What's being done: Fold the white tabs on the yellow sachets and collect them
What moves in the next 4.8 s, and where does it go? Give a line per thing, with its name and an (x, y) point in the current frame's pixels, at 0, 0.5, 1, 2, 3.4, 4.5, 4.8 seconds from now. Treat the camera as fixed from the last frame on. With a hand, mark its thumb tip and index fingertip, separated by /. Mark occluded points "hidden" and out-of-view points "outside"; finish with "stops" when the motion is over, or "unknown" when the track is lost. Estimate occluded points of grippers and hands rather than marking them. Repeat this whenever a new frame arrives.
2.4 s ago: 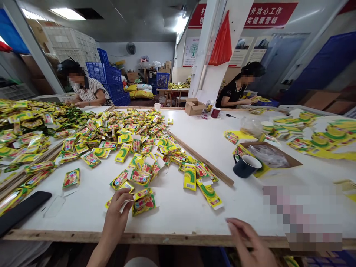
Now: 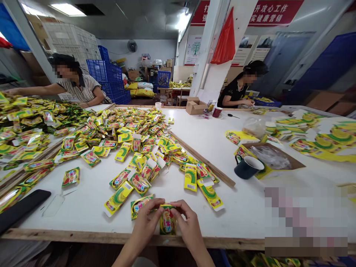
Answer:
yellow sachet: (140, 205) (140, 205) (151, 206) (160, 218) hidden hidden hidden
yellow sachet: (139, 183) (139, 183) (139, 183) (139, 183) (149, 189) (162, 219) (161, 220)
left hand: (163, 207)/(166, 201) (169, 211)/(172, 204) (153, 210)/(151, 196) (158, 204)/(159, 200) (147, 187)/(148, 185) (161, 204)/(163, 202) (162, 204)/(164, 203)

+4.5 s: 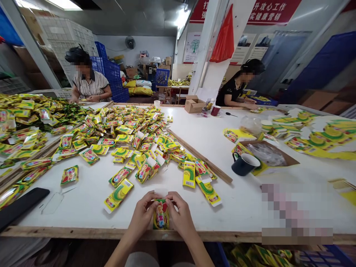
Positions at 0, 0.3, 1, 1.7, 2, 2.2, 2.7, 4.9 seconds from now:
yellow sachet: (118, 196) (118, 196) (118, 196) (122, 190) (142, 199) (152, 214) (162, 214) hidden
yellow sachet: (144, 172) (144, 172) (144, 172) (144, 172) (144, 172) (144, 172) (144, 172) (155, 189)
left hand: (160, 201)/(162, 199) (161, 201)/(163, 200) (159, 203)/(162, 201) (129, 194)/(124, 184) (145, 202)/(142, 192) (158, 211)/(157, 199) (161, 208)/(160, 201) (154, 185)/(150, 176)

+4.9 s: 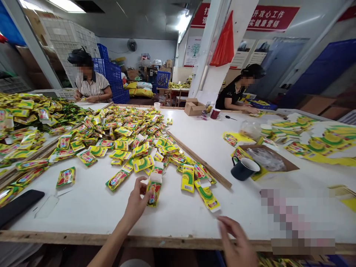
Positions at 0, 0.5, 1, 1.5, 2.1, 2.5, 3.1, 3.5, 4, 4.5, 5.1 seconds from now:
yellow sachet: (153, 193) (162, 220) (161, 220) (161, 219) (172, 222) hidden hidden hidden hidden hidden hidden
yellow sachet: (118, 179) (118, 179) (118, 179) (118, 179) (118, 179) (129, 194) (162, 219) stops
left hand: (152, 188)/(148, 180) (161, 208)/(163, 203) (161, 205)/(163, 203) (161, 201)/(162, 202) (154, 199)/(157, 194) (130, 195)/(127, 185) (159, 210)/(158, 201) (159, 208)/(159, 200) (160, 202)/(160, 200) stops

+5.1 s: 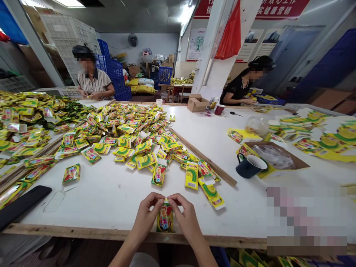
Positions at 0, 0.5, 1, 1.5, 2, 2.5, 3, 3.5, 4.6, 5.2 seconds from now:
yellow sachet: (165, 216) (190, 222) hidden hidden hidden hidden hidden hidden hidden hidden
yellow sachet: (159, 174) (159, 174) (165, 187) (169, 212) (168, 215) (167, 215) (164, 218) (164, 216) hidden hidden
yellow sachet: (146, 161) (146, 161) (146, 161) (146, 161) (146, 161) (146, 161) (146, 161) (146, 161) (150, 179) (163, 217)
left hand: (164, 199)/(166, 199) (163, 197)/(164, 190) (163, 190)/(158, 176) (167, 210)/(165, 192) (168, 212)/(168, 198) (166, 211)/(167, 196) (164, 204)/(167, 200) (164, 199)/(165, 199) (150, 177)/(151, 172) (162, 206)/(165, 203)
right hand: (170, 198)/(167, 200) (195, 212)/(191, 208) (217, 230)/(214, 222) (173, 211)/(178, 196) (175, 200)/(172, 200) (175, 201)/(173, 199) (170, 203)/(167, 200) (168, 197)/(167, 200) (215, 223)/(214, 216) (171, 202)/(167, 202)

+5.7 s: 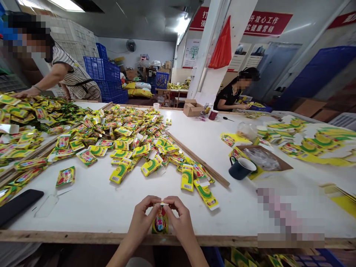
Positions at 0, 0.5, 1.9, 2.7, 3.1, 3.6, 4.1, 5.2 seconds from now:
yellow sachet: (119, 173) (119, 173) (135, 187) (155, 205) (156, 208) (155, 212) (154, 215) (155, 216)
left hand: (159, 204)/(162, 204) (161, 197)/(162, 199) (133, 185)/(140, 182) (160, 205)/(159, 200) (159, 207)/(157, 198) (158, 207)/(152, 193) (156, 200)/(153, 199) (155, 199)/(156, 201)
right hand: (165, 203)/(163, 202) (165, 196)/(164, 200) unknown

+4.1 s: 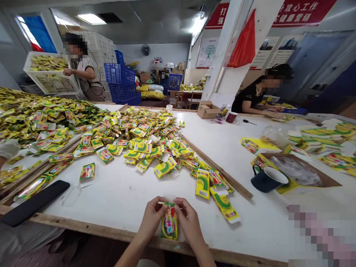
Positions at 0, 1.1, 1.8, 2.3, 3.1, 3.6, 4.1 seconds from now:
yellow sachet: (165, 167) (165, 167) (165, 167) (165, 167) (183, 205) (180, 206) (180, 208)
left hand: (171, 205)/(168, 203) (170, 204)/(171, 206) (173, 213)/(174, 208) (231, 251)/(226, 216) (172, 212)/(174, 195) (171, 202)/(168, 203) (173, 218)/(172, 205)
right hand: (176, 205)/(174, 202) (173, 203)/(173, 207) (177, 214)/(175, 207) unknown

